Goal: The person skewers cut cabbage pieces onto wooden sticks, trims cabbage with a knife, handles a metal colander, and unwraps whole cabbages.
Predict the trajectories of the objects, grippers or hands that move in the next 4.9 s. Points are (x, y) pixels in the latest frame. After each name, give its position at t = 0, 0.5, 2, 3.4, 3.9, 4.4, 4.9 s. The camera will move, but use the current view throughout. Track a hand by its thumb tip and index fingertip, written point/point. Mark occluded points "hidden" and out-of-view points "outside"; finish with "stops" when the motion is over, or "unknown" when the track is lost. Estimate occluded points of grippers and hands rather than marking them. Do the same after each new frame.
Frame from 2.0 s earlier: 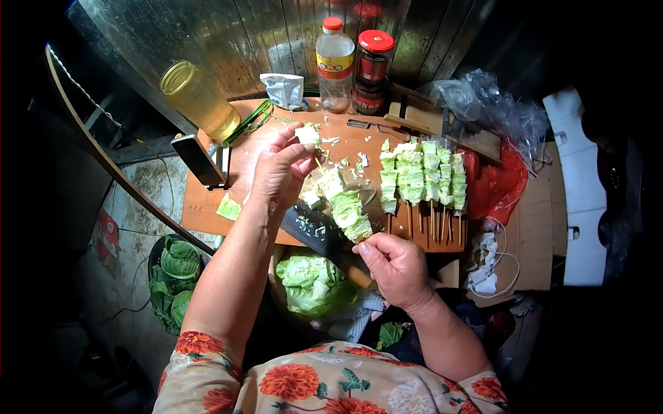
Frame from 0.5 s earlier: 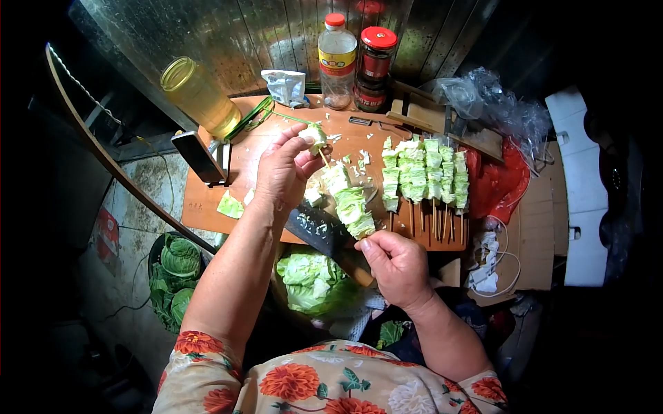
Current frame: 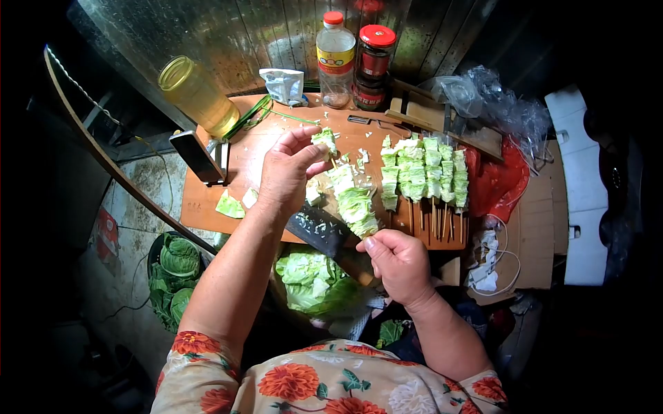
full cabbage skewer: (352, 202) (355, 199) (331, 206) (398, 177) stops
small cabbage piece: (324, 142) (343, 154) (318, 169) (397, 151) (396, 153) (396, 153) hidden
square cabbage chunk: (314, 193) (314, 193) (314, 193) (314, 193) (316, 191) (340, 191) (385, 191)
left hand: (322, 145)/(317, 130) (339, 159)/(337, 144) (308, 141)/(322, 155) (305, 183)/(302, 169) (318, 195)/(313, 188) (321, 207)/(308, 198) (371, 196)/(360, 174)
right hand: (368, 241)/(361, 249) (368, 246)/(359, 257) (347, 252)/(346, 253) (397, 214)/(393, 218) (388, 238)/(398, 227) (379, 249)/(386, 234) (453, 228)/(452, 230)

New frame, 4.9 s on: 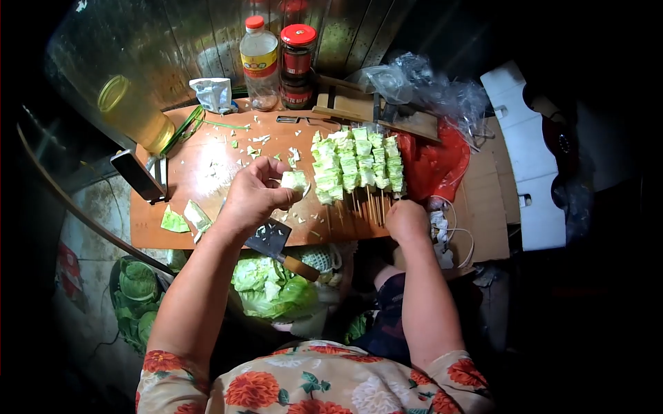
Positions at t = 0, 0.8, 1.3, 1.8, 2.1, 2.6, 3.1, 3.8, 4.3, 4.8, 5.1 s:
wooden skewer stick: hidden hidden (317, 308) (275, 312) (267, 280) (265, 261) (278, 243) (227, 213) (244, 215) (266, 202) (267, 193)
square cabbage chunk: (293, 182) (300, 216) (309, 247) (299, 225) (263, 187) (260, 184) (244, 174) (191, 164) (208, 166) (273, 205) (278, 211)
left hand: (297, 191)/(285, 171) (304, 228)/(294, 203) (315, 257)/(310, 237) (303, 236)/(292, 216) (273, 198)/(257, 179) (270, 202)/(254, 178) (255, 190)/(237, 168) (196, 175)/(188, 157) (214, 184)/(195, 157) (273, 223)/(264, 191) (266, 235)/(269, 199)
right hand: (393, 213)/(393, 215) (378, 237)/(386, 239) (317, 328)/(322, 337) (278, 281)/(269, 280) (262, 251)/(250, 244) (269, 252)/(254, 247) (275, 233)/(265, 237) (270, 251)/(263, 250) (275, 251)/(268, 252) (287, 231)/(279, 239) (291, 227)/(284, 236)

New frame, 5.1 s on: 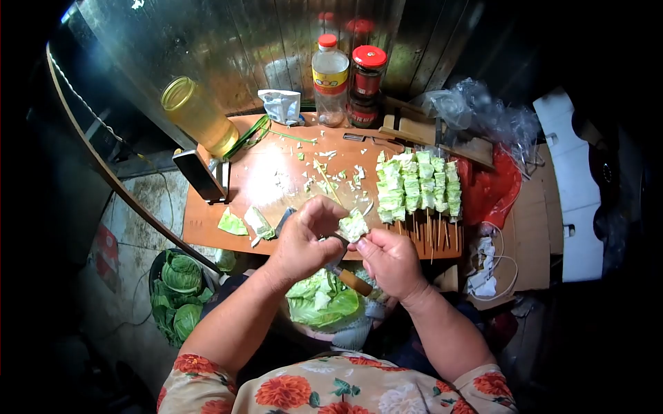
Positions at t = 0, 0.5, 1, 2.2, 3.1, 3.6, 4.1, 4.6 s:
wooden skewer stick: (343, 209) (360, 210) (362, 220) stops
cleaver with wooden handle: (329, 265) (329, 265) (310, 245) (295, 241) (298, 239) (296, 233) (325, 216) (322, 232)
square cabbage chunk: (352, 227) (363, 214) (360, 221) stops
pale cabbage wedge: (259, 223) (259, 223) (260, 227) (280, 240) (291, 234) (291, 232) (313, 219) (308, 226)
left hand: (337, 248)/(344, 214) (240, 209)/(242, 194) (250, 222)/(252, 210) (281, 227)/(281, 226) (288, 231)/(283, 226) (288, 229)/(281, 223) (301, 221)/(306, 205) (306, 221)/(300, 224)
right hand: (360, 242)/(352, 250) (373, 236)/(372, 230) (344, 280)/(340, 251) (340, 275)/(331, 253) (322, 281)/(325, 260) (321, 280)/(325, 260) (334, 265)/(347, 245) (343, 284)/(349, 263)

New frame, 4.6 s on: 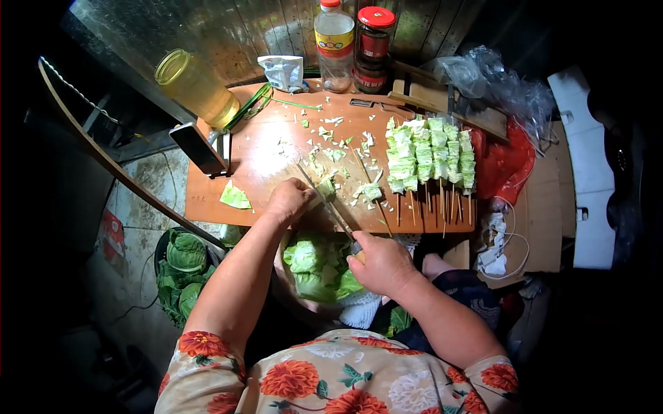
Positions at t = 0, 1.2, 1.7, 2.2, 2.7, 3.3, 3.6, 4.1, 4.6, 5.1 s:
wooden skewer stick: (373, 190) (373, 190) (373, 190) (373, 190) (373, 190) (370, 190) (372, 188) (313, 205) (310, 205) (322, 200)
cleaver with wooden handle: (327, 202) (308, 208) (299, 195) (286, 222) (235, 193) (222, 226) stops
square cabbage chunk: (370, 191) (370, 191) (370, 191) (370, 191) (370, 191) (370, 193) (372, 192) (329, 222) (326, 223) (336, 219)
pale cabbage wedge: (314, 197) (309, 198) (306, 199) (246, 161) (287, 150) (338, 179) (343, 168) (273, 145) (257, 137) (278, 141)
left hand: (312, 191)/(305, 195) (306, 194)/(302, 196) (307, 198)/(302, 198) (235, 156)/(243, 155) (278, 156)/(277, 140) (331, 182)/(328, 167) (327, 166)/(330, 157) (264, 149)/(266, 138) (251, 143)/(248, 131) (271, 145)/(268, 129)
right hand: (351, 260)/(357, 236) (349, 256)/(357, 244) (337, 243)/(343, 232) (325, 256)/(330, 238) (291, 243)/(295, 215) (379, 228)/(387, 212) (376, 220)/(386, 215) (351, 258)/(353, 249) (348, 259)/(345, 240) (356, 257)/(355, 240)

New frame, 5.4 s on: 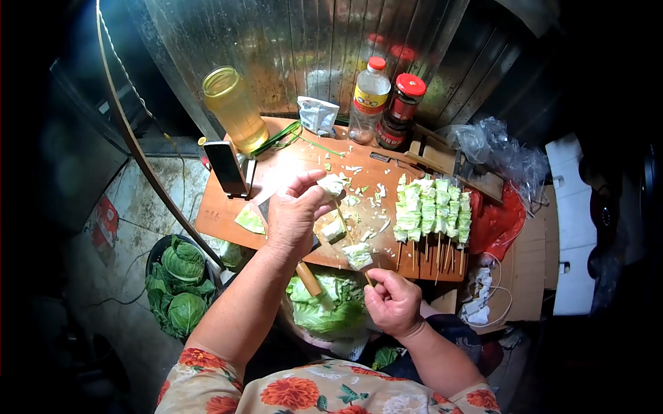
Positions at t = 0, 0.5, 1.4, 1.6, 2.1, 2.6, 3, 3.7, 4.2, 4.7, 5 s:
wooden skewer stick: (350, 238) (353, 238) (350, 240) (354, 241) (378, 216) (375, 219) (352, 233) (345, 237) (347, 234) stops
square cabbage chunk: (358, 256) (360, 255) (359, 256) (363, 256) (383, 237) (380, 236) (359, 248) (356, 253) stops
pale cabbage wedge: (330, 186) (338, 188) (327, 194) (330, 194) (365, 166) (362, 170) (329, 189) (315, 196) (323, 194) (329, 195) (335, 199)
cut cabbage chunk: (334, 230) (334, 230) (334, 230) (334, 230) (334, 230) (337, 227) (314, 186) (308, 175) (311, 175) (320, 179) (328, 182)
left hand: (320, 186)/(321, 173) (324, 185)/(328, 176) (316, 175)/(311, 171) (310, 173)/(308, 172) (327, 223)/(324, 218) (334, 241)/(321, 235) (311, 189)/(310, 179) (305, 185)/(301, 164) (304, 183)/(302, 163) (320, 183)/(312, 171) (328, 186)/(321, 173)
right hand: (370, 287)/(371, 274) (370, 287)/(373, 275) (373, 288)/(374, 274) (375, 288)/(378, 275) (392, 276)/(397, 262) (391, 274)/(395, 260) (377, 282)/(379, 268) (375, 286)/(373, 272) (376, 285)/(375, 272) (370, 284)/(372, 274) (369, 285)/(370, 276)

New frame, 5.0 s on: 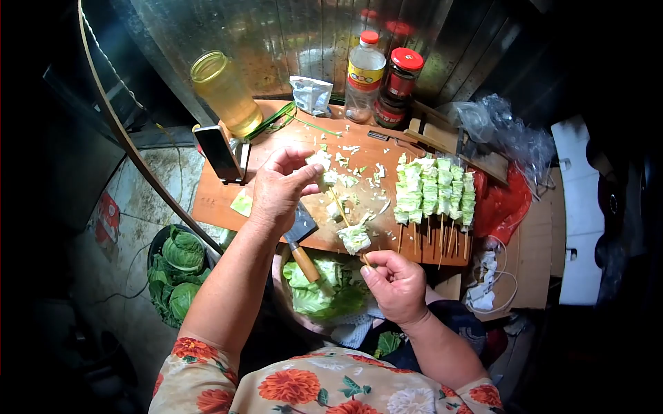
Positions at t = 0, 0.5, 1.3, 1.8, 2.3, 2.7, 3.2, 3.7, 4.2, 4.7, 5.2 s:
wooden skewer stick: (345, 219) (348, 218) (360, 213) (353, 216) (348, 217) (352, 220) (362, 220) (362, 213) (367, 208) (365, 214) (354, 213)
square cabbage chunk: (354, 239) (356, 236) (368, 231) (364, 237) (359, 236) (361, 239) (365, 233) (368, 225) (373, 221) (371, 228) (364, 231)
pale cabbage wedge: (327, 179) (333, 180) (340, 170) (332, 177) (331, 182) (336, 183) (359, 210) (363, 207) (367, 203) (363, 208) (354, 212)
cut cabbage chunk: (319, 161) (321, 163) (314, 165) (317, 162) (321, 163) (328, 169) (356, 197) (359, 196) (365, 192) (361, 197) (350, 198)
cut cabbage chunk: (335, 210) (335, 210) (335, 210) (335, 210) (335, 210) (335, 210) (335, 210) (335, 210) (337, 205) (341, 168) (330, 154)
left hand: (319, 165)/(311, 152) (320, 166)/(313, 156) (299, 155)/(302, 153) (305, 157)/(310, 154) (307, 161)/(310, 154) (316, 165)/(318, 161) (343, 186)/(343, 182) (341, 172)/(344, 167) (336, 211)/(330, 202) (338, 172)/(330, 169) (328, 160)/(323, 144)
right hand: (365, 271)/(366, 261) (367, 267)/(368, 258) (376, 269)/(379, 258) (377, 271)/(379, 261) (371, 270)/(374, 259) (372, 271)/(374, 263) (371, 267)/(371, 258) (377, 256)/(377, 249) (382, 254)/(382, 246) (381, 262)/(382, 253) (375, 265)/(375, 256)

